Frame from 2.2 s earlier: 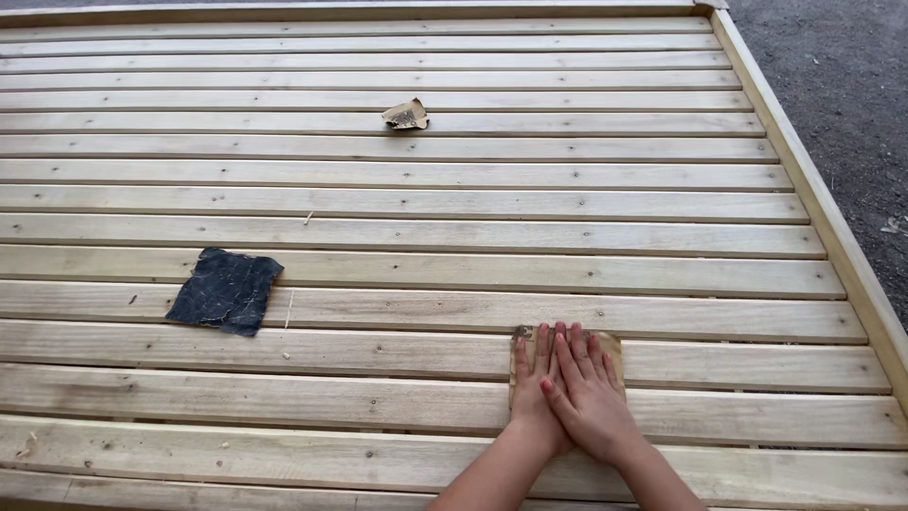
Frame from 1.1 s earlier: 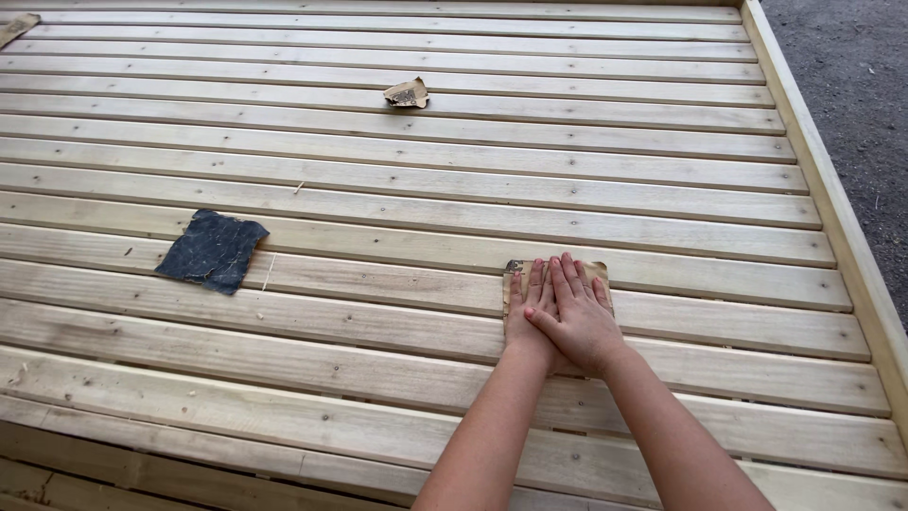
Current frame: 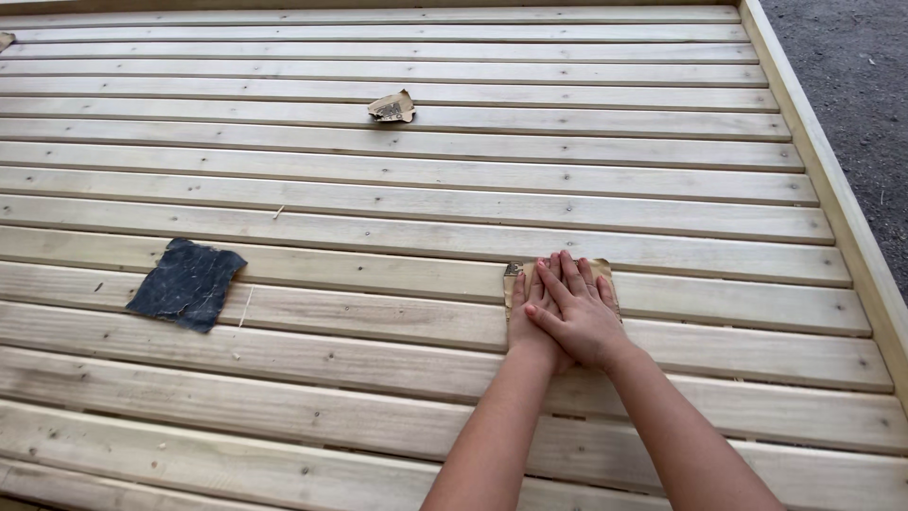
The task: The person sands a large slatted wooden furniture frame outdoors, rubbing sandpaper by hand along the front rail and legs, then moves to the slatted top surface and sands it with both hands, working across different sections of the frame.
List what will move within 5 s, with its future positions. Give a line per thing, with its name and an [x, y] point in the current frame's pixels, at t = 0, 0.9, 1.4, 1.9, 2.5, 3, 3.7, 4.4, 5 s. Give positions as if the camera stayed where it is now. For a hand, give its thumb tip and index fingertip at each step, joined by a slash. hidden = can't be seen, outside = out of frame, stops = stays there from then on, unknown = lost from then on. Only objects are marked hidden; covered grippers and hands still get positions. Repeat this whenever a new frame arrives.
tan sandpaper sheet: [560, 302] [561, 347] [562, 377] [563, 281] [561, 262] [560, 363] [554, 315] [557, 230] [553, 356]
left hand: [581, 331]/[574, 260] [580, 386]/[573, 313] [583, 414]/[591, 345] [591, 303]/[585, 238] [588, 296]/[584, 229] [587, 408]/[583, 333] [584, 342]/[575, 271] [583, 261]/[575, 198] [582, 404]/[571, 331]
right hand: [527, 308]/[542, 261] [530, 356]/[550, 301] [541, 370]/[561, 326] [539, 280]/[555, 234] [537, 267]/[554, 224] [535, 374]/[555, 319] [522, 315]/[546, 266] [531, 230]/[554, 192] [540, 374]/[570, 320]

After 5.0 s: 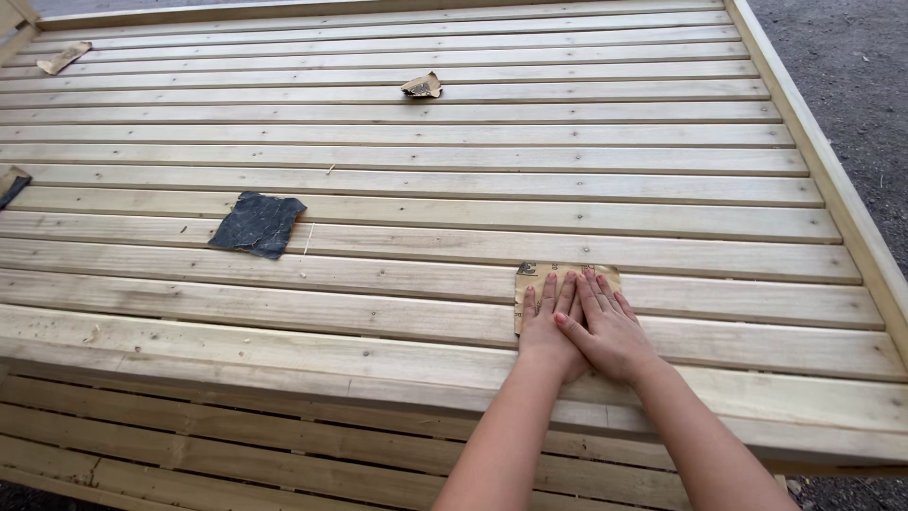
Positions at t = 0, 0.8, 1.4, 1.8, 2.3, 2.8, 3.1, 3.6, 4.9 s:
tan sandpaper sheet: [569, 304] [580, 253] [572, 199] [570, 238] [568, 322] [576, 272] [574, 205] [573, 208] [586, 232]
left hand: [596, 344]/[584, 280] [580, 247]/[575, 217] [571, 194]/[562, 170] [568, 246]/[559, 216] [567, 341]/[553, 304] [574, 266]/[563, 236] [571, 198]/[561, 172] [571, 200]/[557, 175] [582, 225]/[571, 197]
right hand: [558, 317]/[583, 273] [583, 252]/[591, 221] [575, 202]/[584, 174] [574, 257]/[586, 224] [576, 336]/[587, 308] [579, 265]/[590, 232] [576, 198]/[585, 171] [578, 200]/[591, 171] [589, 226]/[604, 197]

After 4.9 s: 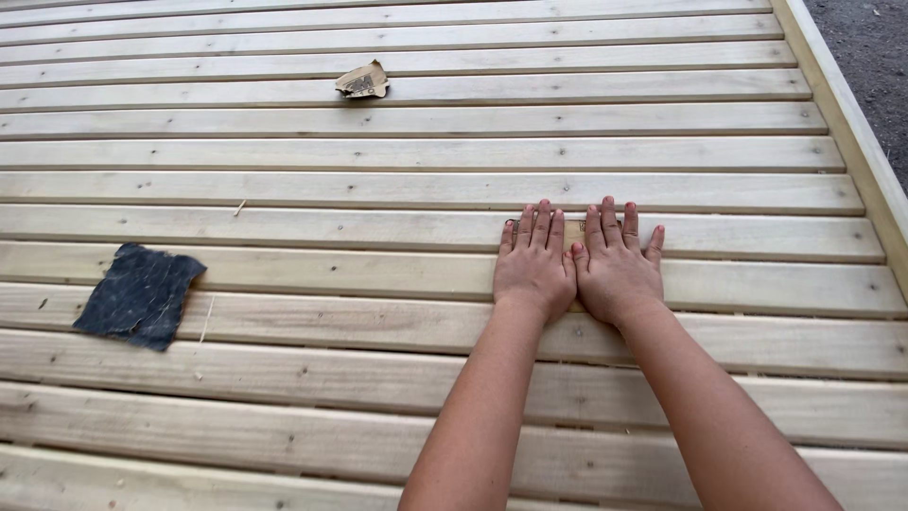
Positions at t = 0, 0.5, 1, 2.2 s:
tan sandpaper sheet: [573, 253] [570, 172] [569, 257] [597, 279]
left hand: [569, 248]/[555, 209] [568, 166]/[553, 133] [575, 281]/[559, 240] [559, 272]/[549, 257]
right hand: [577, 246]/[595, 207] [578, 167]/[593, 132] [581, 274]/[600, 232] [557, 281]/[531, 236]

